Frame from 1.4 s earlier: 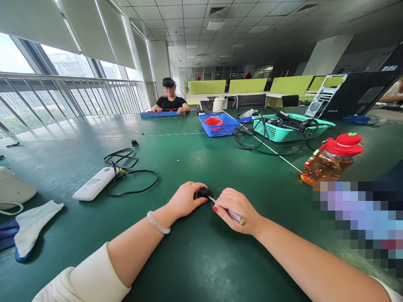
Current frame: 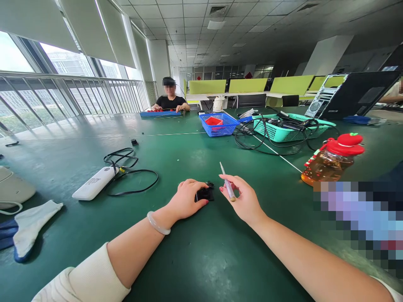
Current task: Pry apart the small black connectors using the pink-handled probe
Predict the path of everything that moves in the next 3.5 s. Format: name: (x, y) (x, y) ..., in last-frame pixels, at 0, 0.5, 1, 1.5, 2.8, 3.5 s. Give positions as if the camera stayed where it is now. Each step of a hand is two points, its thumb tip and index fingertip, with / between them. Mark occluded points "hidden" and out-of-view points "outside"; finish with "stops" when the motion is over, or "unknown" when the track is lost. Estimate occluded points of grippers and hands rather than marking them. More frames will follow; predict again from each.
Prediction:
pink-handled probe: (227, 183) (229, 185) (230, 189) (223, 201) (228, 182) (238, 178)
right hand: (221, 187)/(218, 180) (223, 185)/(219, 189) (226, 190)/(221, 195) (220, 201)/(213, 205) (227, 181)/(220, 181) (240, 174)/(231, 179)

